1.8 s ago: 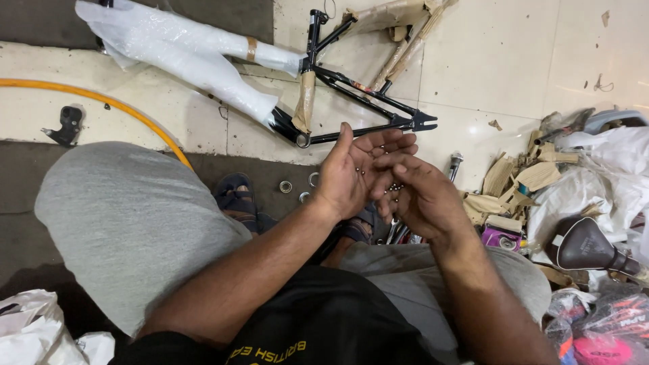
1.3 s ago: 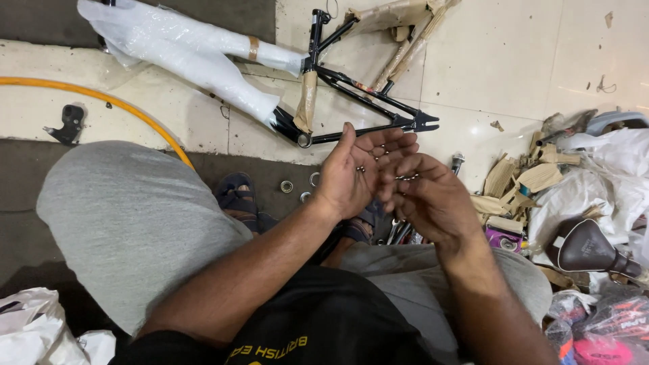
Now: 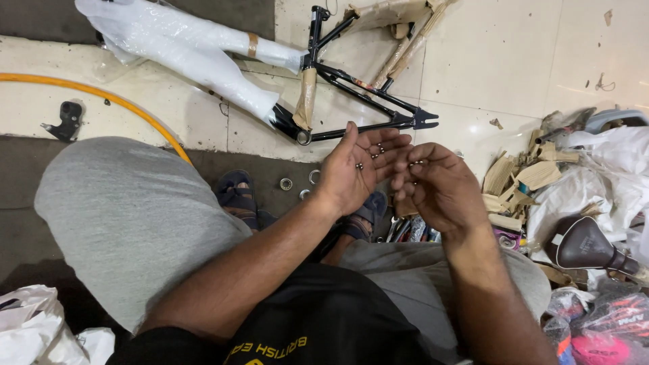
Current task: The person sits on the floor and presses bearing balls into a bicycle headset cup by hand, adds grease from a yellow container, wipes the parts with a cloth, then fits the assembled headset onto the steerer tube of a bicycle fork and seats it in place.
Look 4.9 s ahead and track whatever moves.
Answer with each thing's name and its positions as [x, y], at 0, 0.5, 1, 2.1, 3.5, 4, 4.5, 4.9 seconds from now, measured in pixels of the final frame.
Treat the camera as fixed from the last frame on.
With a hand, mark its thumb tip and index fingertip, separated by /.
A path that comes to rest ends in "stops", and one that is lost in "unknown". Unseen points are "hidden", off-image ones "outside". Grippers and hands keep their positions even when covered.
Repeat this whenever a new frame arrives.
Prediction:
bunch of steel bearing balls: [372, 156] [368, 158] [369, 158] [342, 141] [358, 149] hidden hidden hidden
bunch of steel bearing balls: [417, 164] [395, 174] [400, 171] hidden hidden hidden hidden hidden
left hand: [346, 122]/[396, 133] [345, 122]/[395, 136] [349, 124]/[395, 138] [337, 121]/[355, 126] [347, 122]/[367, 141] unknown
right hand: [418, 161]/[412, 157] [397, 152]/[384, 153] [413, 153]/[395, 153] [455, 136]/[439, 139] [343, 188]/[341, 169] [575, 364]/[574, 364] outside outside

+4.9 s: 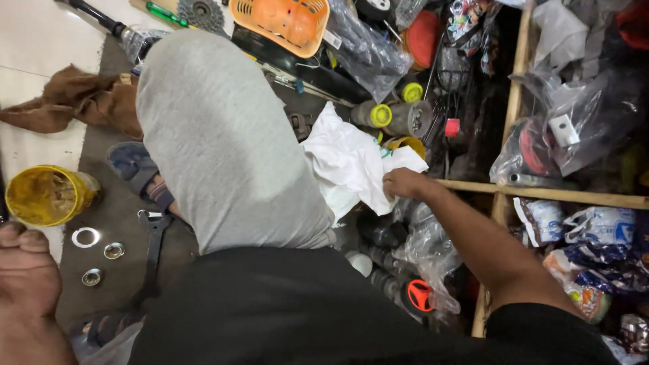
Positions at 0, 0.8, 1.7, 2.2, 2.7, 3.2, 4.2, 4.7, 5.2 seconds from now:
silver bearing cup: [114, 250] [114, 250] [114, 250] hidden hidden hidden outside outside outside
white plastic bag: [355, 162] [348, 173] [357, 166] [317, 309] outside hidden hidden hidden hidden
left hand: outside/[4, 245] outside outside outside outside outside outside outside outside
right hand: [384, 190]/[387, 191] [367, 181]/[380, 173] [363, 153]/[370, 149] [334, 51]/[333, 42] unknown

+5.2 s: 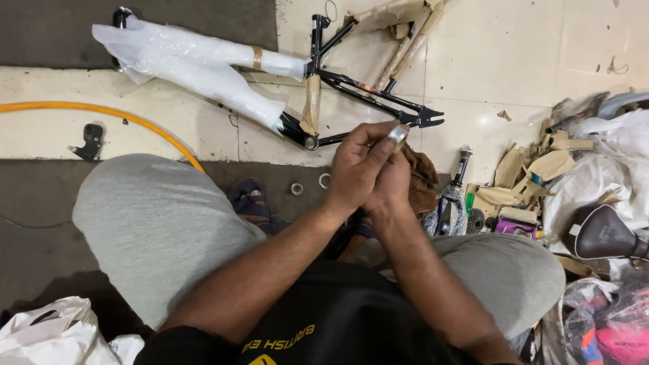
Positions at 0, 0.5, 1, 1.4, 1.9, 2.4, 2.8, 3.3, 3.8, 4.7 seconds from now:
silver bearing cup: [399, 135] [394, 134] [368, 130] [366, 142] [369, 145] [369, 147] [370, 145] [370, 144] [372, 138] [371, 133]
bunch of steel bearing balls: hidden hidden hidden hidden [401, 133] [382, 141] [377, 142] [372, 144] [373, 139] [374, 133]
left hand: [390, 141]/[396, 129] [383, 137]/[393, 135] [351, 119]/[368, 128] [354, 131]/[367, 140] [358, 133]/[369, 143] [360, 133]/[372, 143] [361, 132]/[372, 143] [362, 131]/[374, 142] [359, 128]/[371, 137] [358, 132]/[371, 133]
right hand: [394, 136]/[368, 131] [394, 132]/[374, 124] [428, 132]/[423, 130] [422, 130]/[417, 127] [393, 142]/[389, 134] [383, 147]/[377, 140] [385, 146]/[379, 140] [385, 144]/[381, 140] [393, 143]/[385, 140] [405, 174]/[407, 180]

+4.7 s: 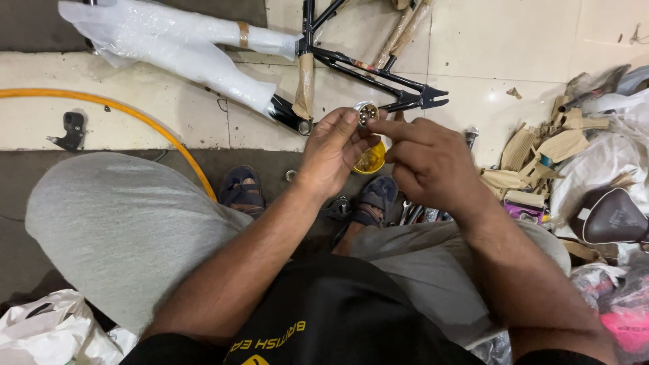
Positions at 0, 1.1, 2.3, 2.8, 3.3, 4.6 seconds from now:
silver bearing cup: [366, 115] [366, 112] [371, 111] [370, 118] [390, 125] [376, 120]
bunch of steel bearing balls: [366, 115] [369, 111] [373, 108] [372, 118] [393, 128] hidden
left hand: [349, 114]/[363, 115] [348, 114]/[362, 115] [348, 114]/[366, 111] [350, 114]/[366, 113] [368, 129]/[382, 123] [357, 127]/[369, 118]
right hand: [399, 158]/[401, 165] [393, 171]/[390, 171] [386, 160]/[391, 113] [394, 158]/[394, 125] [372, 143]/[397, 111] [391, 158]/[401, 128]

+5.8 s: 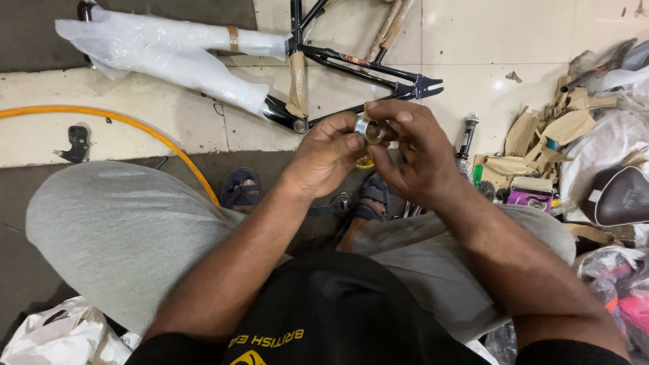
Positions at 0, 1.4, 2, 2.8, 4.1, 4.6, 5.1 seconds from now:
silver bearing cup: [370, 129] [368, 119] [356, 106] [367, 115] [352, 102] [368, 130] [363, 116]
left hand: [356, 138]/[363, 131] [370, 130]/[382, 107] [358, 117]/[366, 97] [352, 115]/[368, 99] [346, 109]/[345, 90] [351, 129]/[373, 108] [358, 135]/[355, 106]
right hand: [372, 145]/[397, 112] [418, 142]/[450, 52] [428, 137]/[455, 50] [430, 130]/[485, 47] [391, 141]/[377, 119] [409, 149]/[409, 107] [406, 172]/[407, 100]

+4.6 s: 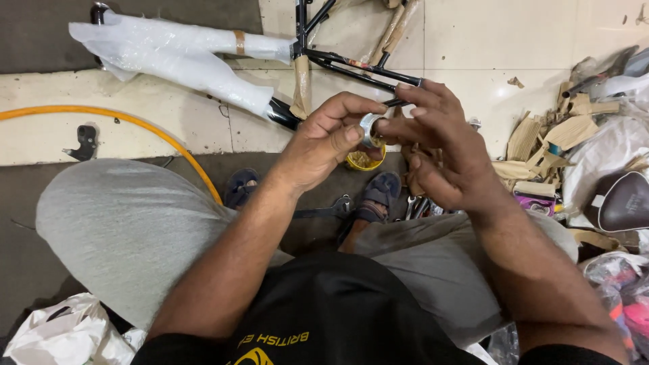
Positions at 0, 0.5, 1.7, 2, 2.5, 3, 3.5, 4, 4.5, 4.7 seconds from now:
silver bearing cup: [372, 130] [367, 116] [370, 125] [365, 125] [372, 137] [369, 123] [369, 119] [368, 119] [371, 119] [364, 121]
left hand: [354, 129]/[377, 108] [362, 135]/[359, 106] [354, 138]/[360, 108] [351, 134]/[360, 105] [357, 140]/[373, 117] [359, 137]/[356, 114] [359, 136]/[353, 114] [361, 135]/[351, 111] [369, 132]/[374, 104] [356, 119]/[372, 114]
right hand: [412, 150]/[413, 107] [409, 173]/[412, 101] [389, 169]/[428, 128] [391, 155]/[392, 135] [411, 159]/[418, 124] [407, 176]/[407, 118] [399, 168]/[397, 121] [426, 154]/[447, 115] [409, 158]/[450, 85] [412, 158]/[468, 83]

